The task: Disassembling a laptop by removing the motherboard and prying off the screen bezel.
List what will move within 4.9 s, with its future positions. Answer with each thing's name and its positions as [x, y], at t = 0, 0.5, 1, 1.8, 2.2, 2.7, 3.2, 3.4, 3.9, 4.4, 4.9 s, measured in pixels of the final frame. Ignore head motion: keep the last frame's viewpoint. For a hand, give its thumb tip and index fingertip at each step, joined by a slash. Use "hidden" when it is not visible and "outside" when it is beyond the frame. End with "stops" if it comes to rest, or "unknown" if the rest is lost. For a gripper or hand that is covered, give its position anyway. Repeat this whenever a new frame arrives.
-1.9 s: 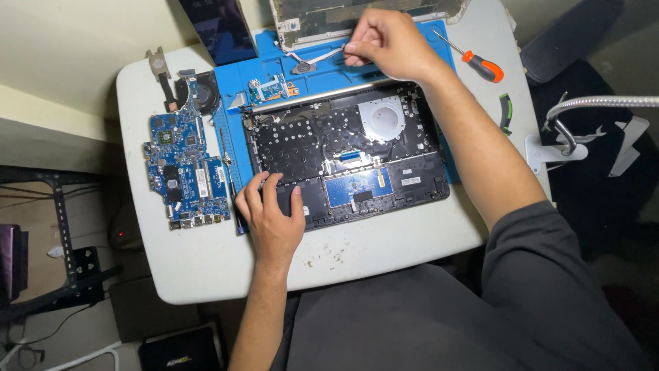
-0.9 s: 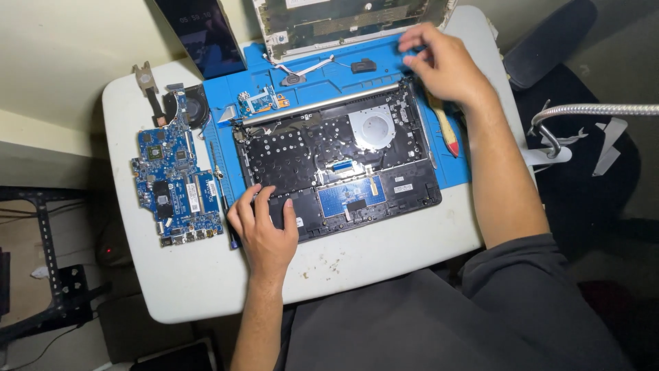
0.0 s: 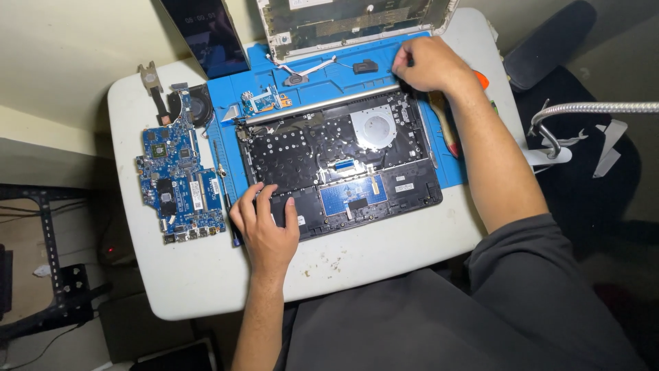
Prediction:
small power jack cable: hidden hidden [250, 133] [250, 133] [250, 133] [250, 133] [259, 131] [264, 131] [264, 124] [235, 122] [299, 78]
left hand: [288, 200]/[276, 188] [290, 199]/[277, 187] [248, 163]/[240, 152] [255, 121]/[260, 121] [248, 105]/[249, 112] [231, 123]/[229, 126] [264, 136]/[259, 127] [265, 136]/[259, 132] [255, 128]/[251, 129] [227, 127]/[226, 122] [291, 82]/[293, 83]
right hand: [402, 65]/[398, 74] [430, 76]/[418, 76] [384, 117]/[394, 118] [376, 127]/[385, 129] stops

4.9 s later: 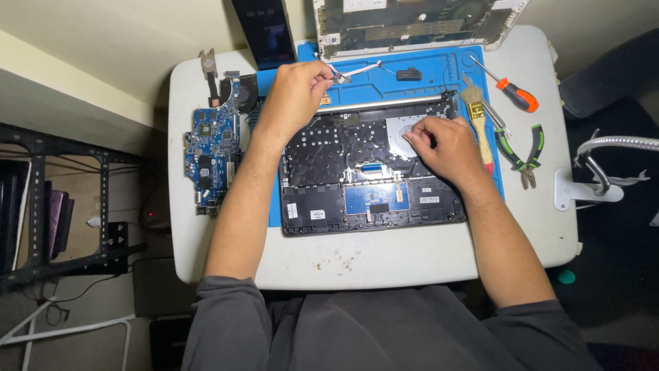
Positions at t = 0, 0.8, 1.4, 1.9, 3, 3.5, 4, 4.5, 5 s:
black laptop palmrest chassis: [371, 169] [371, 169] [371, 169] [371, 169] [370, 167] [370, 167] [373, 170] [373, 172] [372, 182]
small power jack cable: [339, 77] [323, 62] [319, 67] [316, 78] stops
left hand: [331, 81]/[332, 82] [320, 71]/[319, 63] [320, 70]/[318, 64] [282, 172]/[274, 160] [296, 188]/[278, 185] [280, 190]/[270, 187] [331, 234]/[329, 227] [325, 239]/[316, 227] [325, 253]/[313, 237]
right hand: [407, 137]/[417, 140] [405, 138]/[419, 142] [405, 138]/[417, 140] [449, 140]/[449, 126] [437, 177]/[457, 166] [457, 167]/[476, 168] [407, 227]/[406, 216] [415, 228]/[419, 215] [410, 247]/[423, 232]

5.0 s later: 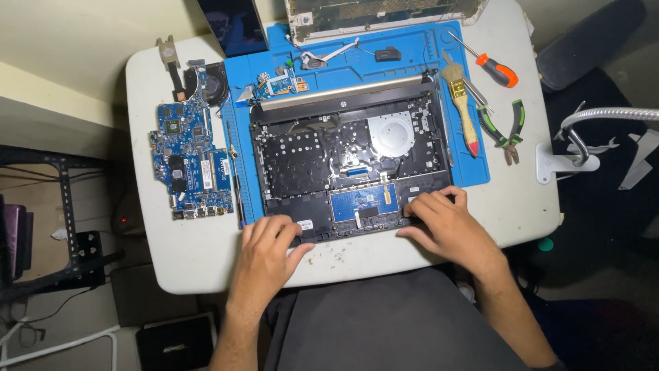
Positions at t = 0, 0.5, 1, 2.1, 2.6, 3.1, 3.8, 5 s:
black laptop palmrest chassis: [354, 170] [352, 176] [353, 178] outside outside outside outside [377, 10]
left hand: [312, 248]/[297, 232] [285, 228]/[262, 213] [264, 215]/[264, 212] outside outside [284, 6]/outside [288, 12]/outside [340, 150]/[336, 154]
right hand: [397, 234]/[410, 218] [424, 200]/[449, 171] [452, 193]/[474, 160] outside outside outside outside [444, 129]/[451, 111]

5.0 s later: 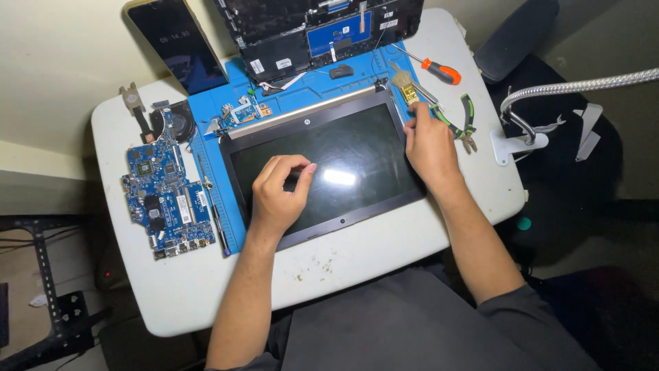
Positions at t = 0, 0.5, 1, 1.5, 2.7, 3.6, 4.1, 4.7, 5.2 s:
flat metal pry tool: [397, 113] [397, 105] [315, 163] [293, 175] [336, 164] [349, 171] [304, 177] [300, 186] [297, 182]
left hand: [313, 165]/[310, 168] [319, 171]/[318, 176] [328, 171]/[327, 155] [292, 160]/[290, 159] [338, 152]/[335, 151] [356, 166]/[352, 160] [307, 164]/[307, 161] [305, 181]/[305, 170] [305, 188]/[302, 170]
right hand: [409, 131]/[411, 114] [409, 126]/[418, 108] [344, 194]/[344, 163] [354, 227]/[351, 213] [363, 226]/[369, 208] [363, 226]/[366, 210] [359, 226]/[367, 209] [361, 225]/[367, 209] [308, 245]/[310, 227]

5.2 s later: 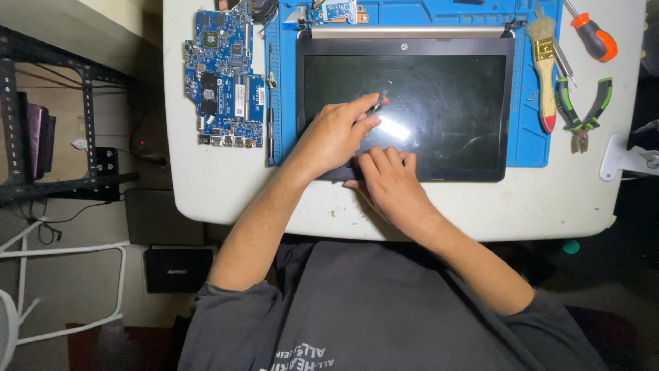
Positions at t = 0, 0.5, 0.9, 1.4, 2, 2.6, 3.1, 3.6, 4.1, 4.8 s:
flat metal pry tool: [371, 111] [353, 115] [292, 61] [284, 142] [293, 143] [290, 146] [287, 149] [286, 150] stops
left hand: [378, 121]/[380, 99] [354, 128]/[365, 106] [289, 64]/[302, 62] [304, 152]/[293, 162] [301, 151]/[290, 168] [299, 150]/[287, 171] [290, 143]/[290, 170] stops
right hand: [353, 183]/[361, 165] [351, 181]/[363, 164] [352, 175]/[365, 162] [352, 182]/[361, 165] [326, 158]/[310, 137] [317, 154]/[306, 107] [319, 152]/[307, 115] [316, 136]/[309, 91] [313, 131]/[305, 91] [302, 121]/[304, 73]

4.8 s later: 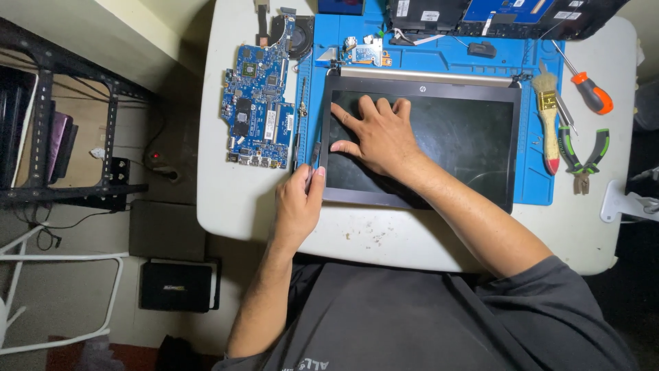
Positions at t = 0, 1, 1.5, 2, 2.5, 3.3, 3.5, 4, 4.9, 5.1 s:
laptop screen with dark bezel: [418, 143] [418, 143] [418, 143] [418, 143] [418, 143] [424, 149] [423, 149] [425, 150] [440, 149] [442, 147]
flat metal pry tool: [310, 175] [309, 179] [309, 178] [309, 180] [310, 180] [307, 182] [307, 183] [307, 184] [311, 194] [342, 208]
left hand: [317, 167]/[311, 193] [318, 171]/[318, 194] [318, 174]/[319, 194] [319, 177]/[319, 197] [318, 176]/[320, 197] [315, 176]/[317, 195] [316, 177]/[317, 196] [315, 177]/[316, 197] [317, 173]/[321, 187] [356, 202]/[344, 193]
right hand: [331, 149]/[335, 106] [336, 132]/[355, 94] [368, 137]/[393, 96] [396, 144]/[423, 100] [407, 150]/[453, 102] [454, 141]/[495, 107] [452, 142]/[497, 106] [449, 143]/[506, 106] [512, 149]/[538, 114] [517, 143]/[536, 114]

